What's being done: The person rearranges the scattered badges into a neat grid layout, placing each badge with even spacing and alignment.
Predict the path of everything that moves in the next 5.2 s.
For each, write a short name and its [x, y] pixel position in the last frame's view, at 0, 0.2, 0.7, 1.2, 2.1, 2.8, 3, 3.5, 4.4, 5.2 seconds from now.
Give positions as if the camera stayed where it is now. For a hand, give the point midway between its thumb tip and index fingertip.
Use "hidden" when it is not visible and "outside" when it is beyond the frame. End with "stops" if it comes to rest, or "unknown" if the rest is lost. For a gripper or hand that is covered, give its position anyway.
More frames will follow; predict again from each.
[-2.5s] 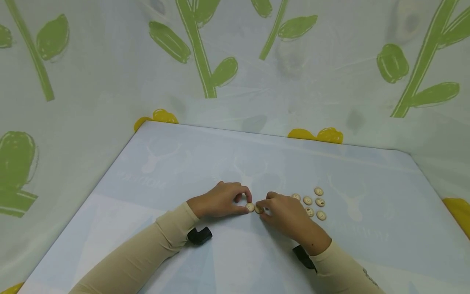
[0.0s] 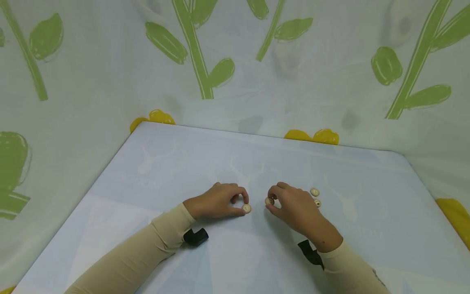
round cream badge: [268, 201] [273, 198] [288, 191] [298, 187] [302, 188] stops
round cream badge: [247, 208] [247, 208] [247, 209] [247, 208] [247, 208] [247, 207] [247, 207] [247, 207] [247, 208] [279, 188]
left hand: [245, 210] [245, 211] [246, 211] [246, 211] [246, 210] [246, 210] [246, 210] [246, 210] [247, 210] [278, 189]
right hand: [267, 206] [273, 203] [288, 194] [297, 190] [301, 190] [300, 192] [300, 191] [300, 189] stops

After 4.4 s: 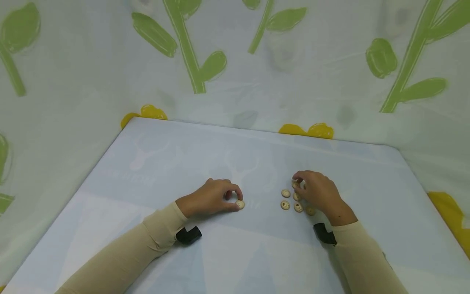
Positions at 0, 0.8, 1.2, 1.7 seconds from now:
round cream badge: [240, 204] [272, 184] [282, 185] hidden
left hand: [240, 206] [271, 185] [282, 185] unknown

